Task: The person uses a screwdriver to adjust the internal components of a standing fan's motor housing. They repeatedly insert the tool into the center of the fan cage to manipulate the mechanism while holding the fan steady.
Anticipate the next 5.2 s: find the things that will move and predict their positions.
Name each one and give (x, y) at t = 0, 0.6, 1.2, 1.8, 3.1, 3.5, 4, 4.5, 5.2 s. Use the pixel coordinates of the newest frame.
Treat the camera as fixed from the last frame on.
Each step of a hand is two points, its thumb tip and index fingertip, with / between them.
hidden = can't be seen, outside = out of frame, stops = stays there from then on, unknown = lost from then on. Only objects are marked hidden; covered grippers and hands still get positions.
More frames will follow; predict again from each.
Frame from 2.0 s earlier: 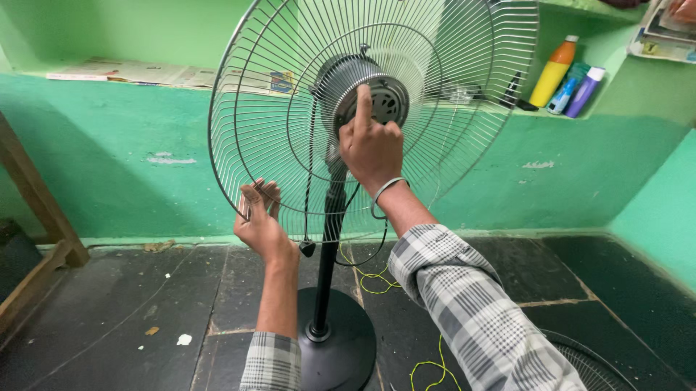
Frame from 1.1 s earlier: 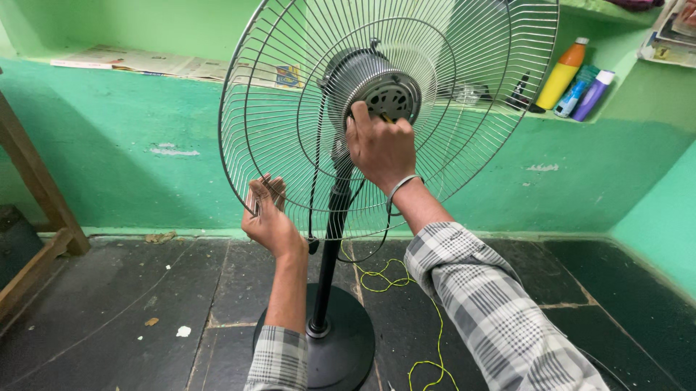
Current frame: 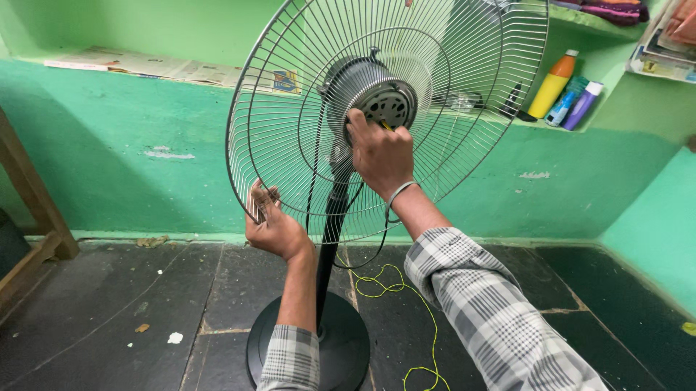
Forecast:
right hand: (351, 127)/(353, 116) (354, 128)/(356, 116) (352, 127)/(357, 119) (356, 131)/(356, 120) (377, 112)/(389, 101) (391, 95)/(399, 95) (390, 87)/(403, 92) (390, 92)/(402, 95) (390, 94)/(402, 94)

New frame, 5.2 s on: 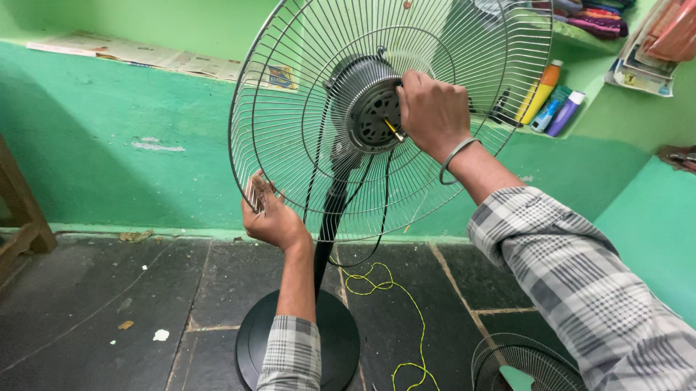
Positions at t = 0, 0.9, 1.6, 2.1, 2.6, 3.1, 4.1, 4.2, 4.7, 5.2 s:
left hand: (257, 176)/(261, 176) (258, 177)/(261, 175) (258, 176)/(260, 175) (257, 177)/(261, 176) (259, 178)/(262, 178) (261, 177)/(270, 181) (308, 297)/(303, 288) (322, 306)/(319, 301) (358, 319)/(346, 326) (355, 318)/(348, 323)
right hand: (397, 89)/(409, 90) (402, 85)/(409, 100) (409, 95)/(409, 93) (406, 83)/(396, 99) (401, 91)/(410, 90) (408, 103)/(417, 111) (424, 321)/(423, 321) (418, 328)/(418, 328) outside outside

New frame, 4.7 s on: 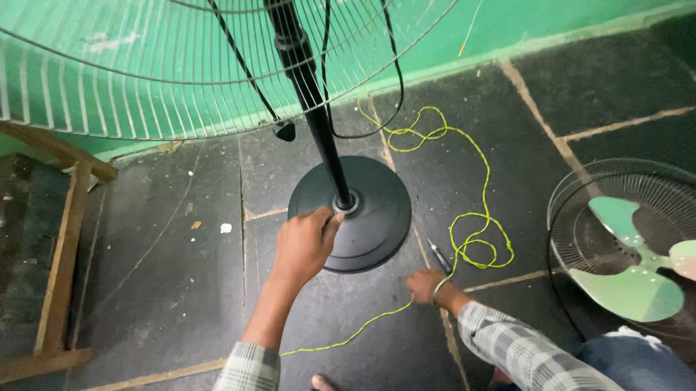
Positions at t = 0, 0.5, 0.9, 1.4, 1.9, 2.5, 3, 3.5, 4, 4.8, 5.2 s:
small dark screw: hidden (406, 271) (392, 250) (369, 216) (393, 220) (399, 233) (400, 246) (398, 245) (393, 238) stops
left hand: (341, 217)/(329, 225) (340, 214)/(334, 219) (345, 218)/(339, 223) (367, 238)/(363, 225) (393, 239)/(380, 233) (395, 246)/(386, 241) (392, 255)/(389, 249) (390, 257)/(385, 252) (383, 248)/(379, 240) stops
right hand: (411, 296)/(413, 289) (403, 276)/(404, 263) (403, 268)/(406, 265) (372, 217)/(368, 210) (402, 226)/(397, 220) (404, 231)/(396, 229) (409, 241)/(406, 244) (404, 240)/(403, 241) (399, 239)/(396, 235) (399, 243)/(396, 233) (397, 245)/(394, 238)

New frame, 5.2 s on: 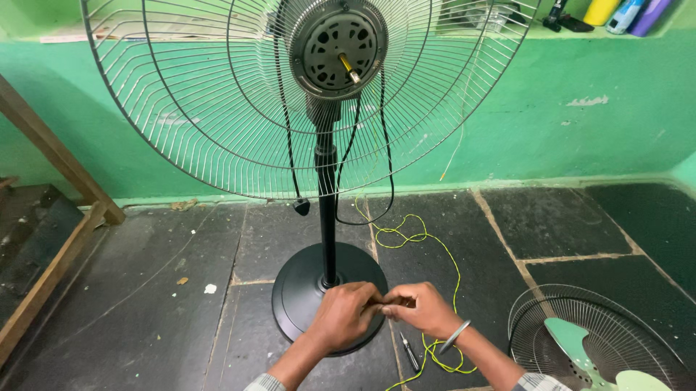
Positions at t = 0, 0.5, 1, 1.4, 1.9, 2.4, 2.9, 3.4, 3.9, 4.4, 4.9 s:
small dark screw: (383, 303) (384, 299) (385, 301) (387, 300) (387, 294) (393, 279) (389, 283) (400, 281) (385, 283) (413, 222) (392, 81)
left hand: (378, 308)/(375, 302) (379, 306)/(374, 300) (379, 306)/(375, 301) (379, 307)/(377, 301) (383, 299)/(380, 294) (387, 285)/(384, 280) (376, 285)/(376, 281) (229, 217)/(231, 208) (234, 201)/(197, 185) (259, 193)/(245, 178) (256, 184)/(261, 182)
right hand: (386, 311)/(384, 307) (388, 303)/(382, 301) (391, 305)/(385, 306) (392, 301)/(386, 304) (390, 297)/(384, 295) (396, 283)/(392, 280) (393, 286)/(393, 280) (396, 283)/(399, 278) (384, 288)/(388, 282) (409, 227)/(413, 222) (391, 86)/(397, 85)

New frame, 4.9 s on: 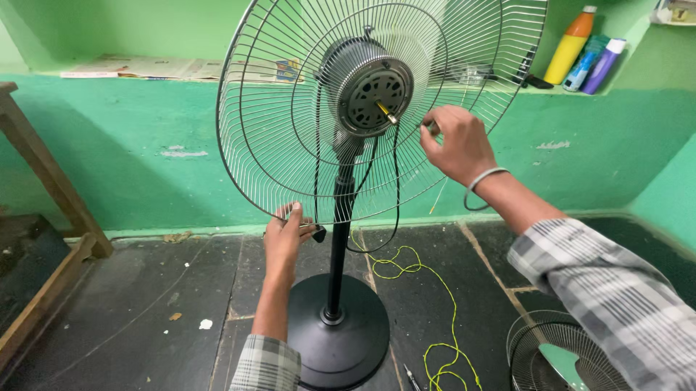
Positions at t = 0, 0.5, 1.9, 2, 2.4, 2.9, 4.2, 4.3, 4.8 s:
small dark screw: (424, 124) (412, 101) stops
left hand: (296, 205)/(295, 204) (281, 202)/(296, 202) (285, 208)/(296, 207) stops
right hand: (423, 128)/(428, 127) (414, 106)/(418, 102) (406, 103)/(413, 103) (405, 102)/(411, 102) (407, 98)/(408, 104) (409, 94)/(406, 108) (405, 94)/(405, 103) (407, 93)/(404, 113) (409, 95)/(410, 112)

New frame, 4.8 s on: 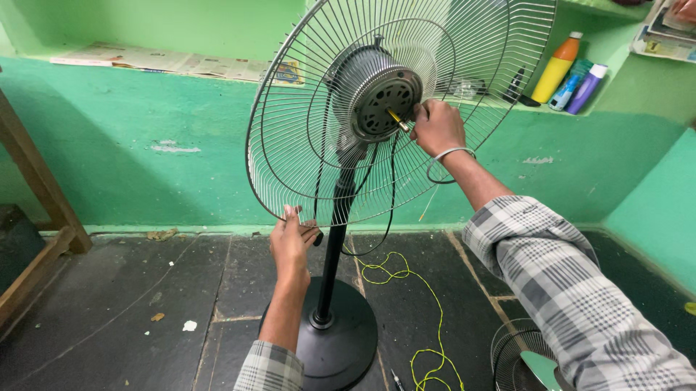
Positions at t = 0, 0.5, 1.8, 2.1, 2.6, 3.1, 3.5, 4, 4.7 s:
small dark screw: (416, 108) (409, 114) (414, 110) (413, 111) (410, 116) (414, 116) (414, 118) stops
left hand: (288, 208)/(300, 210) (284, 206)/(277, 199) (274, 208)/(247, 200) (269, 203)/(254, 197) (283, 220)/(264, 202) (287, 220)/(258, 197) (288, 222)/(259, 198) (292, 221)/(251, 197) (291, 221)/(252, 196)
right hand: (417, 105)/(417, 122) (408, 113)/(412, 122) (415, 108)/(414, 125) (410, 111)/(419, 111) (411, 116)/(420, 118) (418, 109)/(405, 121) (413, 117)/(421, 119) stops

